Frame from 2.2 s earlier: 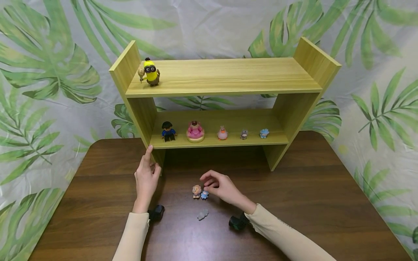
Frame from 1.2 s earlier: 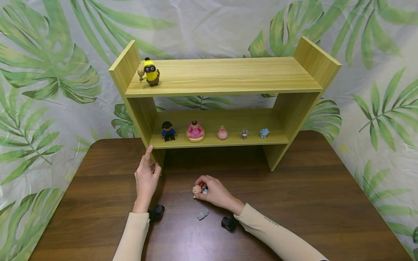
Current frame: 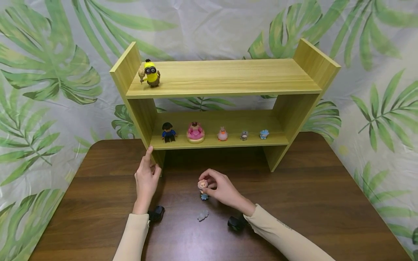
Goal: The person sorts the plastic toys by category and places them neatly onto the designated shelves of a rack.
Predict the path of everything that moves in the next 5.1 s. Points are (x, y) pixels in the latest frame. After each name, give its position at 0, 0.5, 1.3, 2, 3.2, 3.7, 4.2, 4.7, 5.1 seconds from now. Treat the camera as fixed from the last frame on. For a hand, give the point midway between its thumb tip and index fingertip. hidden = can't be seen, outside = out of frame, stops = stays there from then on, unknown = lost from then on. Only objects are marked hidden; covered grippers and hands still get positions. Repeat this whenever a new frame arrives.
pink sheep figurine: (202, 186) (203, 177) (205, 149) (198, 128) (187, 87) (185, 71) (183, 74) stops
right hand: (204, 184) (204, 176) (206, 149) (199, 128) (188, 86) (186, 72) (183, 74) (184, 76) (192, 73)

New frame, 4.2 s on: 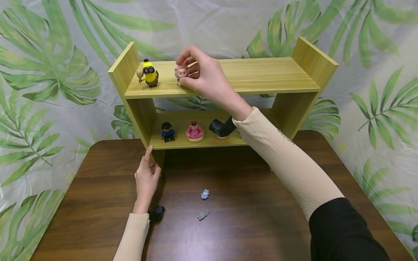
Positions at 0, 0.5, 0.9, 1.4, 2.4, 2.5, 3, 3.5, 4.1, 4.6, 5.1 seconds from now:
right hand: (182, 73) (183, 75) (190, 73) (203, 76) (215, 136) (214, 143) (211, 169) (210, 184) (209, 191) (207, 192) (207, 195)

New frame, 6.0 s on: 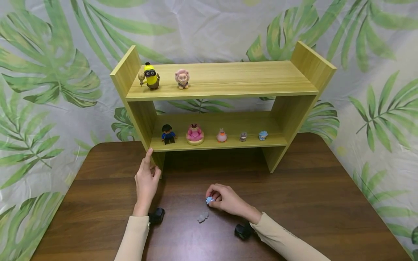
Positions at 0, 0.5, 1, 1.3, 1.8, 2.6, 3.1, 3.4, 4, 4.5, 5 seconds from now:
blue and white figurine: (210, 200) (214, 191) (219, 186) (220, 181) (222, 171) (224, 153) (225, 140) (223, 136) (225, 124) (224, 111) (223, 96)
right hand: (211, 200) (214, 192) (219, 186) (220, 181) (222, 171) (224, 153) (225, 141) (225, 135) (226, 124) (226, 112) (224, 96)

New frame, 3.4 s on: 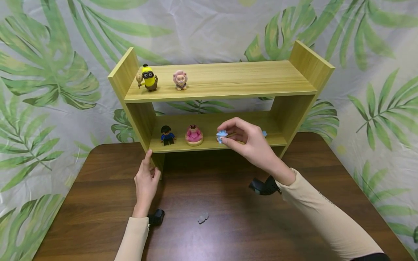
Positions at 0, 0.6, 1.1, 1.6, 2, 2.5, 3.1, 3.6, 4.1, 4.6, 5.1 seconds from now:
blue and white figurine: (221, 136) (223, 125) (222, 112) (221, 96) (219, 87) (219, 81) stops
right hand: (223, 136) (224, 125) (224, 112) (222, 97) (220, 87) (220, 80) (220, 79) (230, 80) (237, 93) (232, 120) (223, 150)

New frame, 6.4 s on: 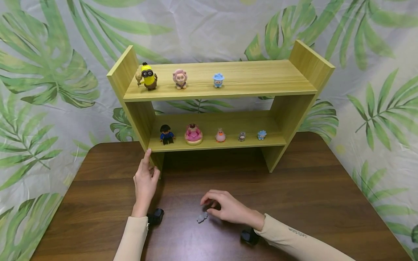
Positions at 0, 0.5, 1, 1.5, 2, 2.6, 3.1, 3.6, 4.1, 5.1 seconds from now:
gray donkey figurine: (202, 217) (202, 217) (202, 216) (204, 199) (208, 183) (215, 170) (222, 158) (230, 149) (239, 140) (252, 113)
right hand: (207, 206) (202, 217) (203, 216) (204, 199) (208, 181) (215, 170) (222, 159) (231, 149) (240, 140) (255, 112)

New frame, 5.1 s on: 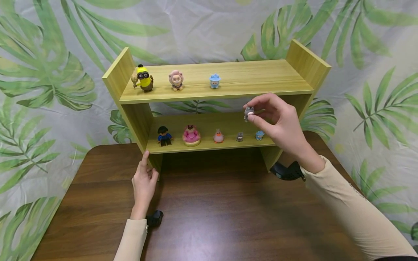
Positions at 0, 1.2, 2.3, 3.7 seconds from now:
gray donkey figurine: (249, 113) (261, 78) (258, 77) (257, 77)
right hand: (251, 112) (263, 76) (261, 74) (274, 126)

